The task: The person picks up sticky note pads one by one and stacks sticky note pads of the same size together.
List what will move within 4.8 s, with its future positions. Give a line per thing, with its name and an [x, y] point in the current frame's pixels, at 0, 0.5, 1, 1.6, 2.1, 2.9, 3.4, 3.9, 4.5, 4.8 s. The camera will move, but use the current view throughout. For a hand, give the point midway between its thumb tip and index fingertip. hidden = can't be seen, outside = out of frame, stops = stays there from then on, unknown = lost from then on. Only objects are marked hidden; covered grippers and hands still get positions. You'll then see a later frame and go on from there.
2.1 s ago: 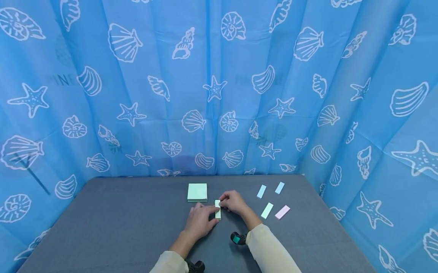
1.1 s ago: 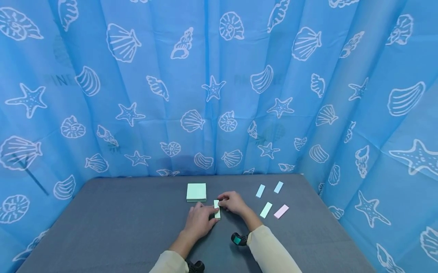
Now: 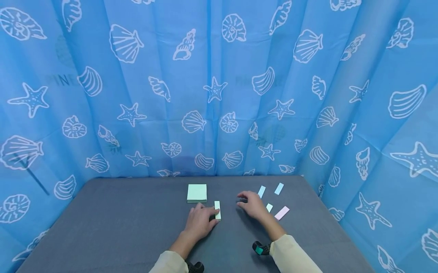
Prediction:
narrow blue sticky note pad: [261, 192] [261, 192] [261, 193] [260, 194] [255, 197] [245, 204] stops
right hand: [242, 200] [255, 195] [262, 194] [262, 195] [257, 197] [247, 206] stops

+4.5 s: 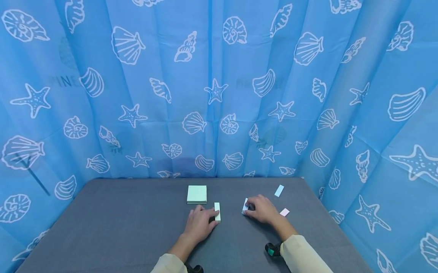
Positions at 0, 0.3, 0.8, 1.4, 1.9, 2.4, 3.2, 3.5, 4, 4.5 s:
narrow blue sticky note pad: [245, 206] [245, 207] [246, 206] [245, 205] [242, 204] [229, 199] [221, 199] [219, 199] [217, 204] [217, 208]
right hand: [249, 210] [250, 208] [251, 203] [250, 202] [245, 198] [233, 192] [226, 193] [224, 194] [222, 199] [221, 202]

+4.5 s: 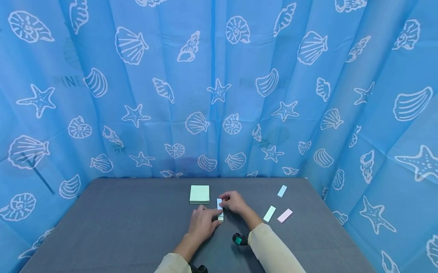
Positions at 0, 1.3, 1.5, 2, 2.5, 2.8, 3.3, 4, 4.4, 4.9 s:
right hand: [224, 202] [224, 205] [224, 205] [224, 204] [224, 203] [224, 203] [227, 204] [236, 211] [246, 212] [259, 215]

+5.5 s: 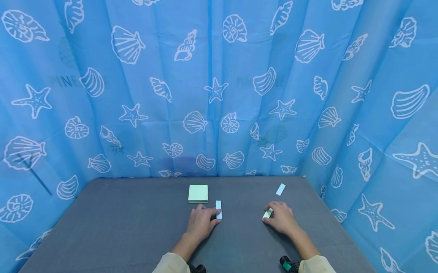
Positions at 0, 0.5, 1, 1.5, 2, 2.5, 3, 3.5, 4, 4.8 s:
right hand: [269, 216] [270, 216] [273, 217] [273, 216] [272, 216] [272, 215] [272, 214] [274, 212] [276, 211] [273, 208]

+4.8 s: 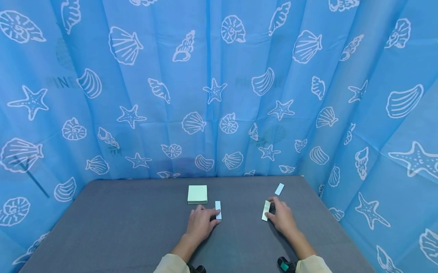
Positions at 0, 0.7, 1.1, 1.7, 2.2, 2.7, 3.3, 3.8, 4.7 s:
narrow green sticky note pad: [266, 211] [262, 210] [254, 208] [241, 203] [231, 198] [224, 197] [220, 199] [218, 204] [218, 209]
right hand: [272, 208] [267, 205] [260, 202] [247, 198] [238, 194] [231, 193] [226, 195] [224, 198] [223, 202]

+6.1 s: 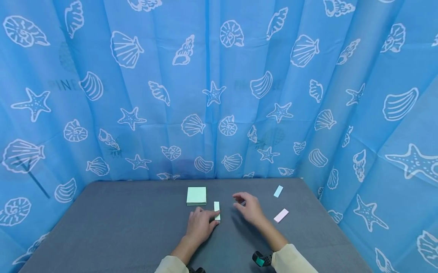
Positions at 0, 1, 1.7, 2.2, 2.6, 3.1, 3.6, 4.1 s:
right hand: [238, 201] [260, 210] [274, 216] [279, 217] [281, 217] [281, 217] stops

